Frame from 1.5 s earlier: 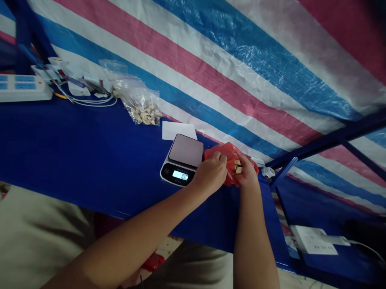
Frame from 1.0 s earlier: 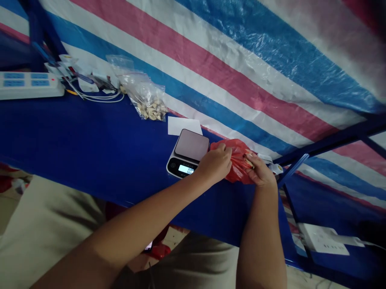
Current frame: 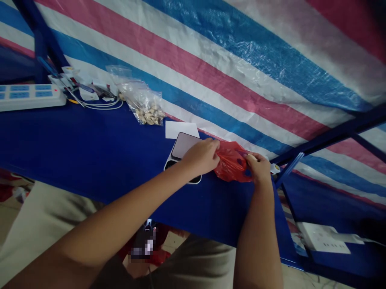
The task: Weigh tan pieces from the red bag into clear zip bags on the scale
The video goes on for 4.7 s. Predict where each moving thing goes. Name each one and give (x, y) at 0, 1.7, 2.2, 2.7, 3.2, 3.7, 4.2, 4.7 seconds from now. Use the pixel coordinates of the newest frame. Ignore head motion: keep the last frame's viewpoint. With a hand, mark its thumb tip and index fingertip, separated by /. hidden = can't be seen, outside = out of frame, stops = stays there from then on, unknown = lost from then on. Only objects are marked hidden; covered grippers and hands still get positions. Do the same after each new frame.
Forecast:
bunch of clear zip bags: (147, 106) (148, 109) (148, 110) (167, 111) (199, 112) (265, 201) (281, 211) (276, 178)
left hand: (214, 153)/(218, 151) (145, 95)/(139, 87) (144, 97)/(139, 93) unknown
right hand: (244, 156)/(247, 155) (246, 178)/(245, 174) (241, 190)/(241, 188) (240, 189)/(239, 188) (249, 181)/(238, 172) (274, 208)/(267, 202) (297, 224)/(292, 222) (288, 188)/(296, 190)

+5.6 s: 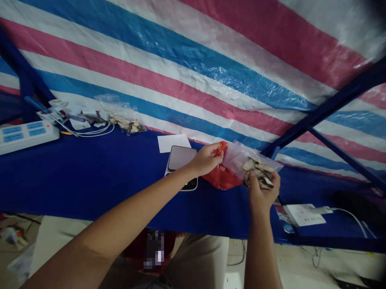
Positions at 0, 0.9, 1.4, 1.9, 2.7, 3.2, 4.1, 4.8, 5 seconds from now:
red plastic bag: (222, 172) (221, 176) (222, 180) (221, 178) (222, 175) (223, 176) (225, 175) (222, 173) (221, 173)
bunch of clear zip bags: (252, 166) (224, 161) (222, 165) (221, 162) (221, 162) (228, 160) (234, 157) (207, 176) (170, 172)
left hand: (221, 161)/(225, 158) (216, 162)/(215, 160) (219, 160)/(216, 161) (214, 159)/(214, 159) (214, 147)/(209, 153) (214, 150)/(213, 153) (217, 148)/(214, 151) (173, 145)/(190, 147) (144, 165)/(150, 149)
right hand: (252, 173)/(267, 168) (221, 167)/(221, 162) (215, 170)/(219, 164) (214, 167)/(217, 165) (227, 158)/(227, 163) (231, 152)/(232, 155) (250, 146)/(251, 148) (230, 158)/(231, 161) (190, 156)/(193, 160)

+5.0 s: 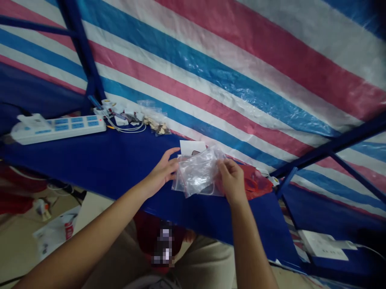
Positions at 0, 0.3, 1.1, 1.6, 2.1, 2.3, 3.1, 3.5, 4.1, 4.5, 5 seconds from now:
bunch of clear zip bags: (198, 172) (160, 173) (190, 171) (161, 172) (159, 171) (158, 172) (159, 175) (160, 173) (153, 172) (156, 169) (153, 173)
left hand: (181, 162)/(181, 150) (153, 169)/(150, 153) (136, 153)/(132, 145) (132, 150)/(130, 141) (150, 167)/(154, 161) (150, 168)/(150, 165) (151, 167)/(151, 168) (151, 165)/(150, 166) (147, 167)/(143, 161) (150, 170)/(145, 160) (147, 174)/(143, 169)
right hand: (218, 161)/(217, 165) (177, 165)/(178, 169) (200, 168)/(200, 173) (183, 165)/(180, 168) (172, 171)/(171, 174) (171, 172)/(173, 172) (180, 162)/(176, 167) (181, 162)/(179, 165) (167, 170)/(170, 167) (168, 168)/(171, 168) (165, 175)/(168, 169)

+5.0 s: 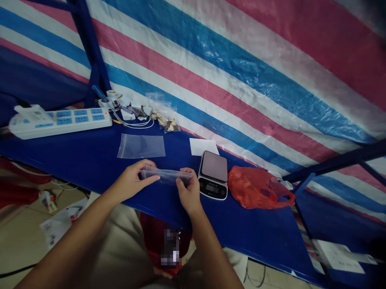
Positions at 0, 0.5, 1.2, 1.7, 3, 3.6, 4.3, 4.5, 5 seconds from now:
bunch of clear zip bags: (165, 175) (161, 173) (146, 145) (155, 150) (186, 156) stops
bunch of zip bags with tan pieces: (163, 115) (163, 115) (163, 115) (163, 115) (163, 115) (169, 119) (164, 113) (163, 114) (182, 120)
left hand: (159, 177)/(155, 171) (153, 162)/(143, 160) (136, 138)/(135, 138) (144, 152)/(143, 149) (162, 133)/(160, 133) (166, 111)/(165, 110) (159, 101)/(158, 102) (161, 102)/(161, 103) (186, 102)/(184, 102)
right hand: (179, 178)/(181, 171) (183, 168)/(179, 171) (170, 142)/(167, 146) (179, 172)/(177, 166) (200, 203)/(193, 205) (198, 202)/(192, 208) (197, 201)/(192, 207) (197, 201)/(191, 207) (202, 201)/(198, 199)

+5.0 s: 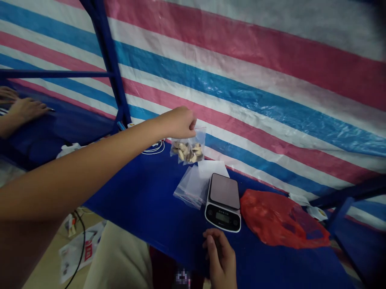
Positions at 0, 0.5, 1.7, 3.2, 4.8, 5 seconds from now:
bunch of zip bags with tan pieces: (188, 148) (249, 224) (259, 251) (259, 256) outside (380, 258)
left hand: (191, 132)/(189, 132) (256, 203)/(253, 202) (265, 235)/(265, 230) (270, 234)/(262, 224) (300, 216)/(294, 202) (293, 206)/(290, 190)
right hand: (211, 235)/(207, 231) (271, 227)/(251, 205) (266, 252)/(258, 237) (271, 249)/(261, 234) outside outside

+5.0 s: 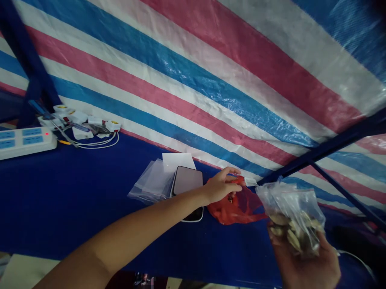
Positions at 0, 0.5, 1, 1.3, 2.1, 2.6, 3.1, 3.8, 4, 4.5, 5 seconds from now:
red plastic bag: (234, 203) (222, 203) (224, 203) (223, 204) (225, 204) stops
bunch of zip bags with tan pieces: (293, 218) (262, 200) (238, 190) (235, 194) (228, 201) (228, 203) (229, 203) (233, 198) (232, 196) stops
left hand: (243, 191)/(241, 176) (239, 180)/(238, 169) (237, 178)/(237, 171) (234, 175)/(233, 171) (220, 198)/(223, 198) (225, 199)/(226, 201) (226, 198)/(225, 202) (226, 192)/(226, 198) (227, 190)/(227, 195) (225, 186)/(224, 191) (225, 188)/(224, 193)
right hand: (315, 230)/(305, 219) (268, 203)/(268, 200) (235, 193)/(234, 191) (226, 193)/(223, 192) (239, 198)/(234, 195) (236, 203)/(233, 197) (236, 200)/(231, 203) (243, 195)/(239, 194) (246, 193)/(243, 191) (243, 197)/(246, 192) (248, 193)/(245, 191)

